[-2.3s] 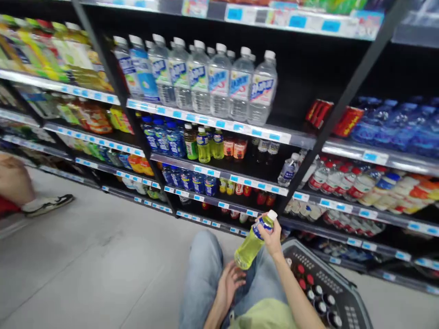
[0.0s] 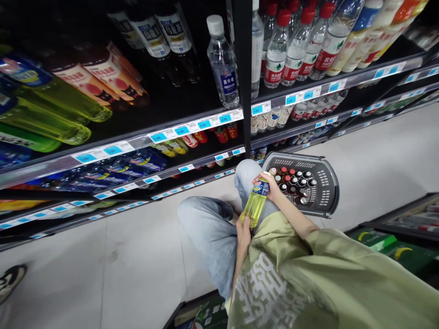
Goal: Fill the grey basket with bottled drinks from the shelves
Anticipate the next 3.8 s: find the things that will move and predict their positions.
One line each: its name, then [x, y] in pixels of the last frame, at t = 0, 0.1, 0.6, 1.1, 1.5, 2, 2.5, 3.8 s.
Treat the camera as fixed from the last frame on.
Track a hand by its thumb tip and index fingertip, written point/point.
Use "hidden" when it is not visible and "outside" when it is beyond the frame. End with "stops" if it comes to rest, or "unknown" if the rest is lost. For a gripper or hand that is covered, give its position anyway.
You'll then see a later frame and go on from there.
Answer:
yellow drink bottle with blue label: [256, 202] [256, 201] [255, 201] [251, 201] [249, 201] [251, 207] [299, 172] [271, 183]
left hand: [248, 215]/[250, 216] [252, 217]/[248, 213] [257, 217]/[245, 209] [235, 212]/[248, 217] [235, 209]/[248, 213] [234, 211]/[244, 217] [243, 205]/[246, 209] [249, 206]/[248, 216]
right hand: [260, 173]/[261, 178] [260, 172]/[262, 178] [260, 172]/[262, 177] [258, 173]/[259, 174] [256, 173]/[257, 173] [254, 194]/[262, 193] [311, 164]/[316, 167] [274, 189]/[275, 186]

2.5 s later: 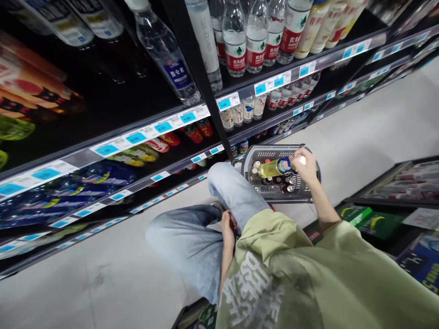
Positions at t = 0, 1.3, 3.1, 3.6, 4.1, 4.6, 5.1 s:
yellow drink bottle with blue label: [278, 167] [257, 178] hidden hidden hidden hidden hidden
yellow drink bottle with blue label: outside outside outside outside outside outside [185, 212]
left hand: [226, 209]/[231, 211] [234, 208]/[234, 218] [201, 215]/[203, 212] outside outside outside [174, 190]/[167, 200]
right hand: [289, 157]/[294, 160] [261, 183]/[261, 180] [215, 177]/[214, 168] [215, 177]/[213, 169] [213, 177]/[210, 170] [212, 177]/[211, 168] [212, 212]/[206, 189]

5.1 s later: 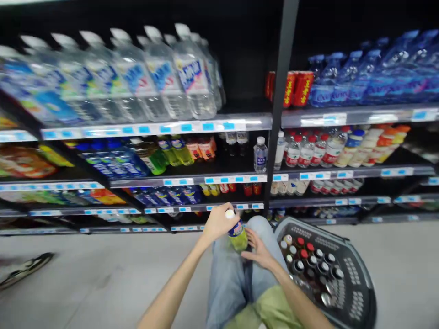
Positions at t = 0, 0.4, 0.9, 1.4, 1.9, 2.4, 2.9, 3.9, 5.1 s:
yellow drink bottle with blue label: [236, 230] [239, 239] [238, 241] [237, 242] [235, 247] [235, 245] [233, 251] [233, 250] [232, 271]
left hand: [237, 213]/[231, 217] [240, 221]/[234, 225] [231, 221]/[229, 219] [227, 223]/[225, 220] [219, 225]/[218, 223] [219, 230]/[217, 225] [217, 233]/[217, 225] [213, 229]/[213, 226] [245, 270]/[230, 250]
right hand: [243, 251]/[245, 229] [243, 258]/[246, 244] [242, 266]/[246, 244] [243, 265]/[246, 244] [247, 246]/[245, 255] [243, 252]/[245, 246] [239, 265]/[247, 249] [245, 251]/[243, 256] [249, 277]/[245, 264]

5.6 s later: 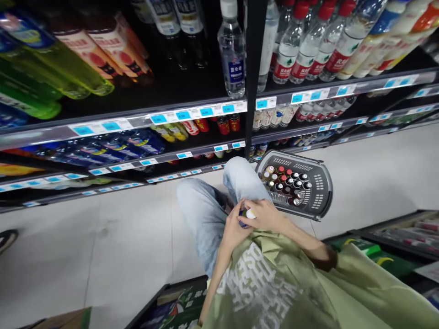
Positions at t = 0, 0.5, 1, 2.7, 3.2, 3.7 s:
yellow drink bottle with blue label: [247, 218] [283, 180] [273, 180] hidden [266, 180] hidden
left hand: [248, 225]/[245, 199] [244, 207]/[242, 199] [241, 204]/[241, 200] [239, 207]/[238, 206] [240, 207]/[241, 207] [240, 213]/[245, 213]
right hand: [239, 217]/[242, 211] [294, 174]/[302, 179] [275, 176]/[279, 178] unknown

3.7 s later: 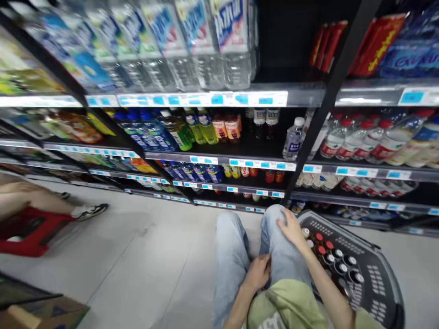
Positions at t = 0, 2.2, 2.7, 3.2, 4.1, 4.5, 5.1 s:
green-label tea bottle: [178, 132] [178, 132] [178, 132] [178, 132] [228, 174] [257, 218] [252, 223]
right hand: [281, 220]/[281, 211] [269, 214]/[271, 205] [270, 214]/[272, 205] [269, 214]/[272, 204] [269, 220]/[271, 208] [257, 241]/[260, 227] [257, 246]/[261, 233]

